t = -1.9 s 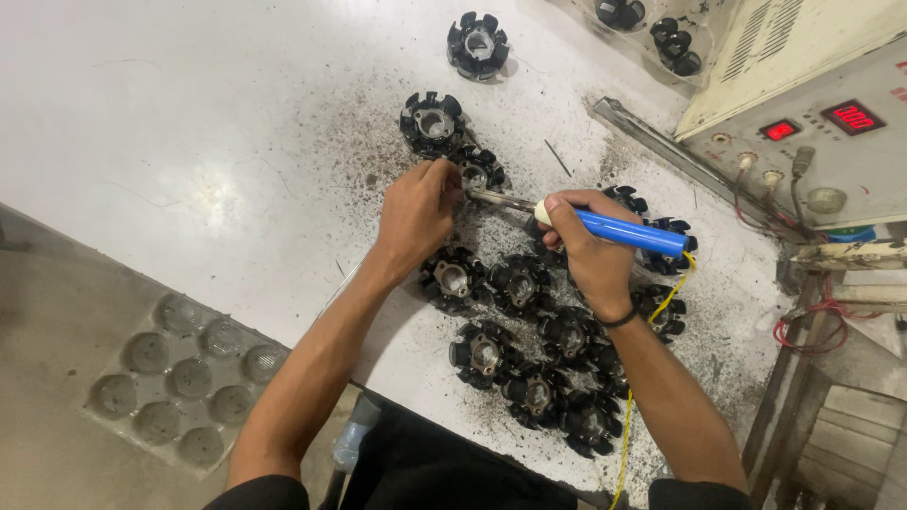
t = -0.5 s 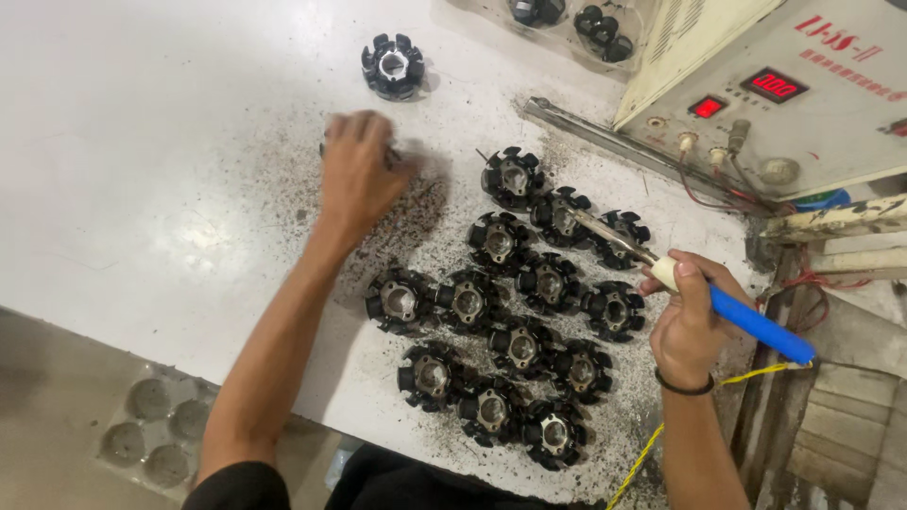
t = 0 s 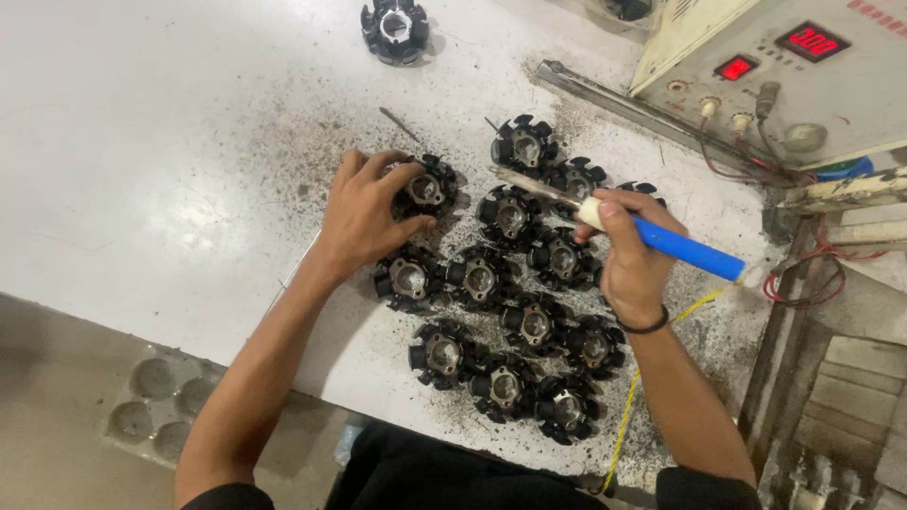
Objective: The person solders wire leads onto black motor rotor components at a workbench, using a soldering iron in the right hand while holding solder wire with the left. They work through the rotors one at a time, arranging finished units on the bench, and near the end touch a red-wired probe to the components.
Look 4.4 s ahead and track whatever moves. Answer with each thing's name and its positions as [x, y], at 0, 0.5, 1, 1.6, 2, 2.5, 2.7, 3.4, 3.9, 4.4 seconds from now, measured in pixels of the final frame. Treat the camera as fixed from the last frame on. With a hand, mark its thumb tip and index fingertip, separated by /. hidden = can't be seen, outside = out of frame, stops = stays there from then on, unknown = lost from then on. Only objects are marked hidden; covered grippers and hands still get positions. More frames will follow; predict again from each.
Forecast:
blue-handled soldering iron: [621, 224] [538, 237] [542, 243] [542, 245] [540, 243] [548, 273] [550, 275] [542, 272] [542, 264] [557, 146]
thin silver solder wire: [302, 265] [412, 198] hidden hidden hidden [410, 201] [418, 215] hidden hidden hidden
left hand: [422, 229]/[415, 170] [396, 204]/[404, 195] [403, 206]/[412, 198] [402, 204]/[414, 197] [408, 201]/[413, 198] [391, 209]/[404, 197] [403, 215]/[408, 206] [407, 221]/[415, 209] [418, 217]/[423, 207] [406, 88]/[367, 63]
right hand: [608, 209]/[599, 199] [529, 229]/[520, 215] [536, 234]/[526, 222] [531, 237]/[524, 224] [529, 238]/[522, 225] [539, 257]/[534, 244] [540, 260]/[536, 248] [520, 248]/[522, 240] [518, 243]/[520, 235] [559, 135]/[544, 129]

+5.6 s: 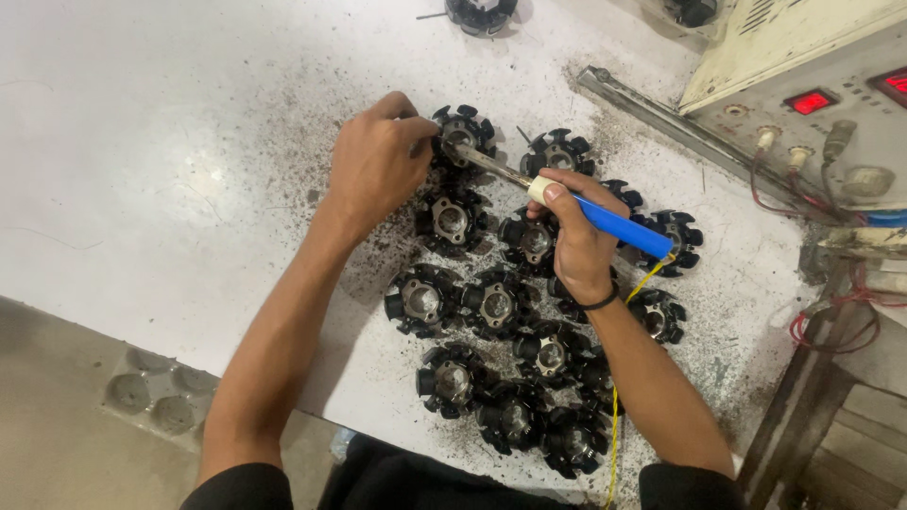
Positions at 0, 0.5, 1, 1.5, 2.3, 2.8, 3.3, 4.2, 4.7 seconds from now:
blue-handled soldering iron: [564, 201] [567, 199] [563, 206] [567, 203] [572, 221] [571, 218] [573, 213] [578, 185] [696, 263]
thin silver solder wire: hidden hidden hidden hidden hidden [310, 268] [313, 268] [381, 124] [435, 11]
left hand: [423, 134]/[433, 129] [431, 132]/[439, 129] [427, 136]/[447, 131] [424, 133]/[442, 128] [423, 141]/[439, 133] [438, 145]/[444, 141] [441, 143]/[446, 140] [439, 128]/[445, 132] outside
right hand: [555, 189]/[546, 174] [560, 189]/[550, 174] [551, 194]/[543, 179] [552, 192]/[545, 174] [567, 200]/[560, 184] [560, 197]/[554, 186] [565, 191]/[557, 180] [561, 156]/[556, 157] [707, 241]/[690, 231]

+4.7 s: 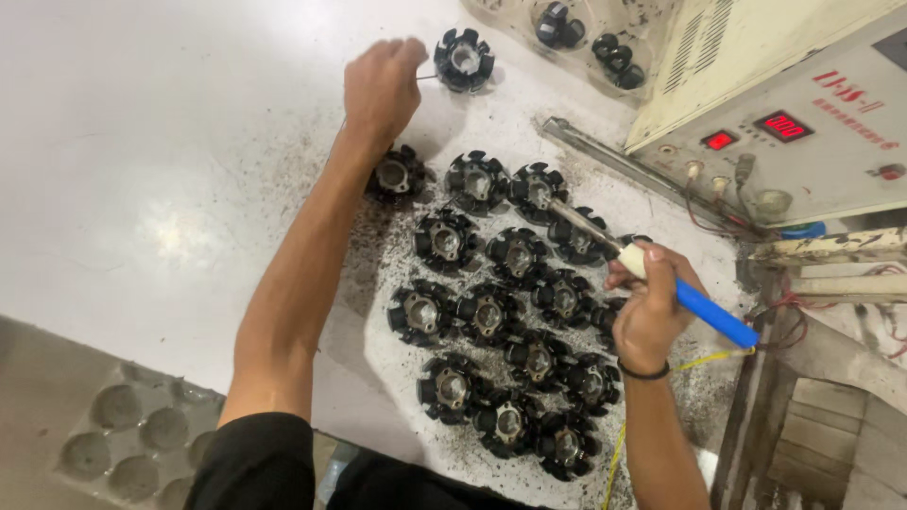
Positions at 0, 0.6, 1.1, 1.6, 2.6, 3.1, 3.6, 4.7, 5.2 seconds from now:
blue-handled soldering iron: [652, 273] [673, 344] [632, 435] [590, 379] [579, 231] [601, 228] [518, 453] [513, 450] [510, 447]
thin silver solder wire: [425, 78] [316, 267] [213, 447] [253, 387] [306, 307] [297, 303] [239, 488] [246, 491] [251, 497]
black motor rotor: [393, 174] [364, 188] [365, 392] [383, 397] stops
left hand: [408, 44]/[414, 45] [379, 233]/[369, 163] [372, 432]/[358, 342] [356, 334]/[357, 334] [463, 182]/[464, 181] [434, 165]/[438, 166] [343, 420]/[355, 396] [357, 429]/[368, 404] [359, 428]/[365, 407]
right hand: [658, 254]/[644, 248] [685, 332]/[664, 321] [646, 427]/[625, 410] [592, 371]/[587, 351] [563, 212]/[559, 210] [595, 212]/[584, 211] [516, 456]/[505, 431] [501, 454]/[494, 430] [502, 453]/[492, 429]

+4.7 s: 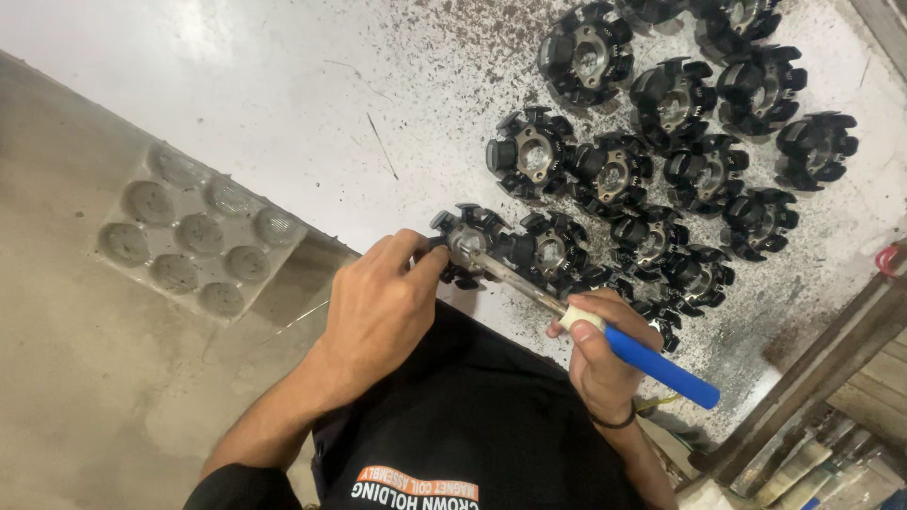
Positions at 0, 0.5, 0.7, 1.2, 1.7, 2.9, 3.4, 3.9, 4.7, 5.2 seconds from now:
blue-handled soldering iron: [592, 329] [587, 325] [586, 334] [587, 378] [586, 379] [704, 354] [815, 225] [841, 247] [622, 184] [594, 163]
thin silver solder wire: [305, 315] [311, 321] [313, 324] [447, 272] [309, 330] [273, 352] hidden hidden [421, 57] [256, 250]
black motor rotor: hidden hidden hidden hidden hidden hidden outside outside [463, 91] [463, 91]
left hand: [427, 275]/[444, 250] [429, 273]/[440, 252] [436, 269]/[445, 250] [419, 286]/[429, 269] [421, 283]/[432, 263] [254, 316]/[236, 312] unknown
right hand: [577, 330]/[574, 304] [577, 328]/[570, 303] [577, 330]/[572, 307] [584, 375]/[580, 346] [562, 369]/[577, 343] [703, 346]/[689, 318] [812, 202]/[801, 181] [847, 230]/[833, 207] [601, 174]/[599, 144] [578, 156]/[574, 128]

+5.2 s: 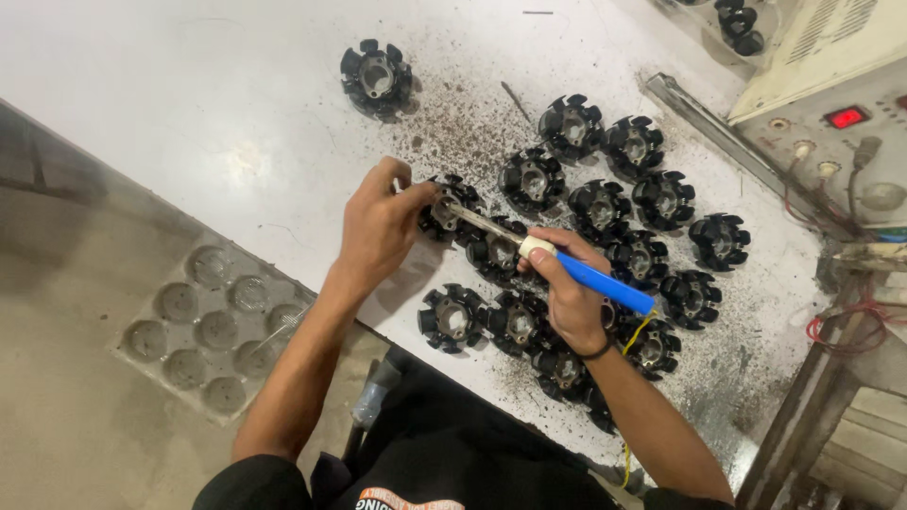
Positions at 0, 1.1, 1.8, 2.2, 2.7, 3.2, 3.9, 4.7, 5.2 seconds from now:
blue-handled soldering iron: [550, 258] [543, 273] [547, 269] [556, 264] [572, 300] [557, 299] [558, 280] [584, 296] [592, 342]
thin silver solder wire: [288, 327] hidden hidden hidden [305, 303] [306, 300] [303, 299] [255, 194] [250, 348]
black motor rotor: [376, 78] [376, 78] [376, 78] [376, 78] [376, 78] [376, 78] [376, 78] [382, 73] [376, 257]
left hand: [415, 202]/[429, 186] [408, 216]/[429, 204] [420, 211]/[432, 200] [421, 205]/[427, 197] [411, 225]/[423, 208] [410, 232]/[415, 217] [422, 237]/[430, 222] [401, 99]/[352, 28] [399, 276]/[348, 218]
right hand: [537, 253]/[532, 234] [527, 269]/[523, 247] [534, 266]/[530, 242] [548, 258]/[543, 237] [563, 285]/[559, 265] [545, 290]/[541, 270] [532, 259]/[531, 246] [580, 286]/[573, 264] [587, 334]/[580, 308]

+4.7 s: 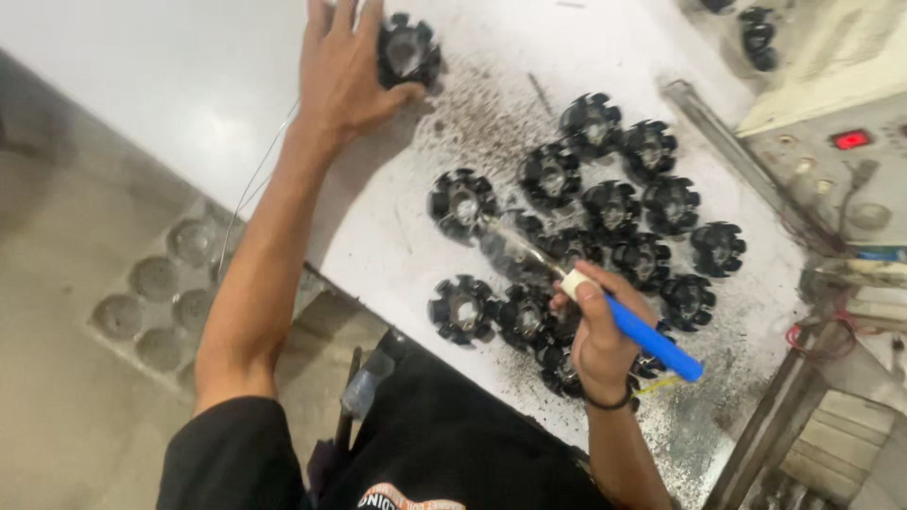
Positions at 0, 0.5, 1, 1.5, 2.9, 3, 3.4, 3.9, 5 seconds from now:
blue-handled soldering iron: [592, 296] [597, 341] [524, 322] [525, 328] [523, 325] [524, 325] [529, 324] [515, 338] [520, 326]
thin silver solder wire: [262, 170] [251, 330] [258, 314] [260, 322] [258, 295] [269, 278] [264, 284] [261, 304] [258, 286]
black motor rotor: [404, 54] [385, 245] [418, 265] stops
left hand: [422, 83]/[379, 2] [407, 265]/[358, 202] [383, 272]/[395, 251] [379, 268]/[381, 246] [376, 260]/[400, 253] [373, 258]/[400, 253] [373, 263]/[400, 253] [389, 270]/[401, 259] [394, 262]/[402, 254]
right hand: [590, 286]/[583, 264] [593, 333]/[587, 307] [519, 320]/[509, 298] [521, 324]/[509, 303] [527, 322]/[513, 303] [527, 322]/[513, 303] [530, 318]/[516, 301] [509, 334]/[502, 311] [519, 328]/[510, 304]

